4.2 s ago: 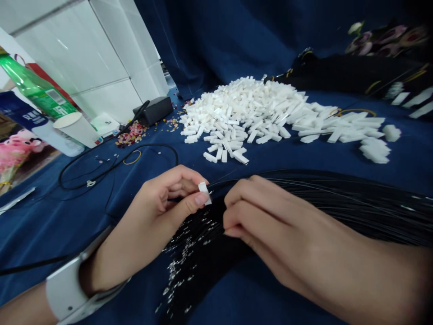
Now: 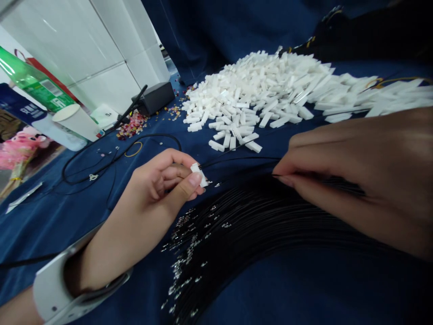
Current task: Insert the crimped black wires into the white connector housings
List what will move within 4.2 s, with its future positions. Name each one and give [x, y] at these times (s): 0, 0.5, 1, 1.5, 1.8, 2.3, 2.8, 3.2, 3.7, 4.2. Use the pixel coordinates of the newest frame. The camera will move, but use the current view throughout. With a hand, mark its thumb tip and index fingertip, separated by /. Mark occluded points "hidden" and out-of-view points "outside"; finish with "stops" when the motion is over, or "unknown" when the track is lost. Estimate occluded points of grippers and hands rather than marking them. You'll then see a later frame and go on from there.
white connector housing: [199, 175] [199, 174] [198, 174] [210, 183] [220, 196] [223, 197] [209, 181] stops
crimped black wire: hidden hidden hidden [245, 197] [234, 206] [234, 209] hidden hidden hidden hidden
crimped black wire: hidden hidden hidden hidden hidden hidden hidden [243, 203] [243, 190] [245, 192]
small bunch of black wires: [230, 160] [230, 160] [230, 159] [239, 171] [245, 173] [251, 173] hidden hidden hidden hidden
left hand: [205, 174]/[201, 172] [206, 173]/[202, 170] [210, 175]/[201, 170] [215, 182]/[210, 185] [227, 192]/[224, 200] [227, 193]/[230, 199] [217, 184]/[212, 181] stops

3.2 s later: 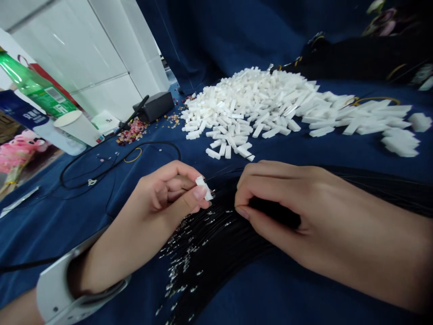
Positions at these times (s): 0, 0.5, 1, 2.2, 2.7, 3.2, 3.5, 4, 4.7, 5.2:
white connector housing: [204, 188] [205, 189] [206, 190] [215, 205] [167, 150] [189, 157] [194, 164] [196, 164] [219, 199] [218, 197]
crimped black wire: [236, 209] [236, 196] [238, 198] [229, 214] hidden hidden hidden hidden hidden hidden
crimped black wire: hidden hidden hidden hidden hidden hidden hidden hidden [233, 196] [237, 205]
small bunch of black wires: hidden hidden hidden hidden [225, 109] [226, 152] [230, 161] [230, 149] hidden hidden
left hand: [213, 189]/[206, 187] [213, 191]/[208, 187] [212, 189]/[208, 188] [220, 204]/[221, 205] [183, 152]/[161, 144] [197, 174]/[191, 168] [193, 160]/[187, 153] [212, 167]/[205, 162] [229, 205]/[229, 203] [233, 213]/[228, 200]
right hand: [244, 199]/[246, 217] [242, 189]/[246, 207] [250, 190]/[249, 208] [248, 212]/[245, 234] unknown

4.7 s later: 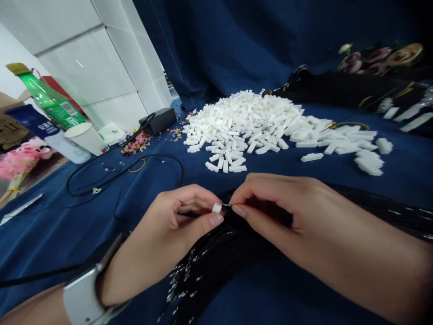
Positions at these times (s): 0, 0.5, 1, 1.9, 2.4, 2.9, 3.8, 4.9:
white connector housing: [217, 209] [217, 207] [219, 211] [225, 226] [181, 176] [199, 193] [207, 204] [214, 209]
crimped black wire: [229, 206] [233, 214] [230, 208] [231, 223] hidden hidden hidden hidden
crimped black wire: hidden hidden hidden hidden hidden hidden [241, 201] [227, 207]
small bunch of black wires: hidden hidden hidden hidden [226, 164] [224, 187] [230, 195] [228, 196]
left hand: [226, 214]/[226, 212] [229, 222]/[225, 210] [232, 222]/[230, 212] [232, 233]/[245, 231] [192, 171]/[185, 171] [217, 197]/[203, 191] [216, 207]/[210, 203] [223, 220]/[228, 210]
right hand: [238, 202]/[238, 223] [242, 201]/[244, 220] [237, 201]/[238, 221] [240, 215]/[241, 240] unknown

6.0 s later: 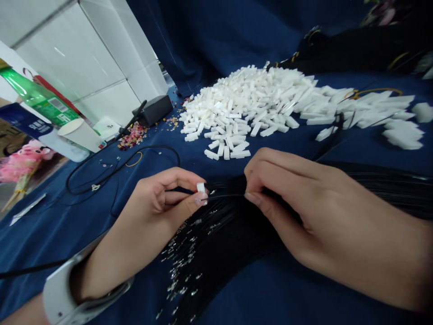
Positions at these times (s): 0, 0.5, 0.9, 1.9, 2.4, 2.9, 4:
white connector housing: [202, 190] [200, 190] [200, 190] [200, 189] [214, 205] [202, 186] [202, 193]
crimped black wire: [243, 195] [249, 187] [251, 186] [250, 194] [236, 204] hidden hidden
small bunch of black wires: [230, 183] [228, 183] [227, 182] [223, 182] [232, 195] [226, 181] [228, 182]
left hand: [212, 193]/[208, 187] [209, 192]/[204, 188] [208, 191]/[203, 186] [212, 198]/[205, 186] [224, 213]/[223, 208] [213, 196]/[208, 183] [210, 194]/[207, 184]
right hand: [262, 189]/[258, 206] [274, 189]/[265, 200] [268, 184]/[269, 197] [257, 192]/[263, 205] [257, 203]/[244, 207] [244, 220]/[243, 229] [246, 205]/[247, 225]

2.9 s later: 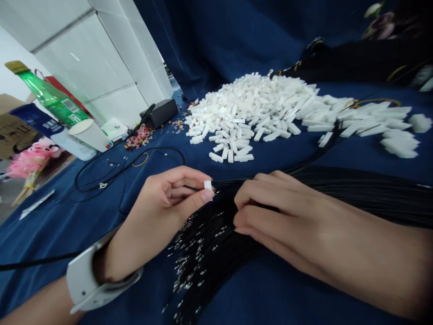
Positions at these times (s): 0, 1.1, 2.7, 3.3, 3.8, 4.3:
white connector housing: [208, 186] [208, 192] [210, 195] [212, 196] [219, 205] [227, 213]
crimped black wire: hidden hidden hidden hidden [229, 210] [234, 218]
small bunch of black wires: [231, 182] [233, 184] [236, 188] [237, 188] [238, 187] [239, 195]
left hand: [218, 196]/[214, 184] [216, 195]/[213, 184] [215, 192]/[215, 188] [220, 200]/[216, 192] [226, 218]/[229, 203] [237, 226]/[233, 210]
right hand: [248, 220]/[246, 228] [250, 206]/[250, 224] unknown

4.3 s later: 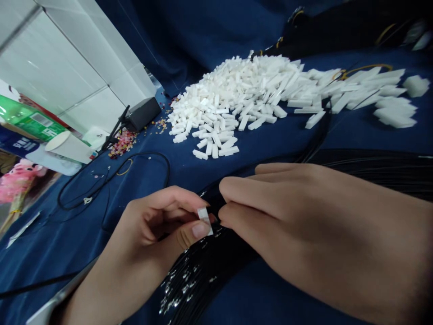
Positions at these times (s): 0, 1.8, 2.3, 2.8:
white connector housing: [205, 219] [118, 177] [133, 206] [153, 245]
left hand: [218, 232]/[210, 216] [177, 141]/[136, 209] unknown

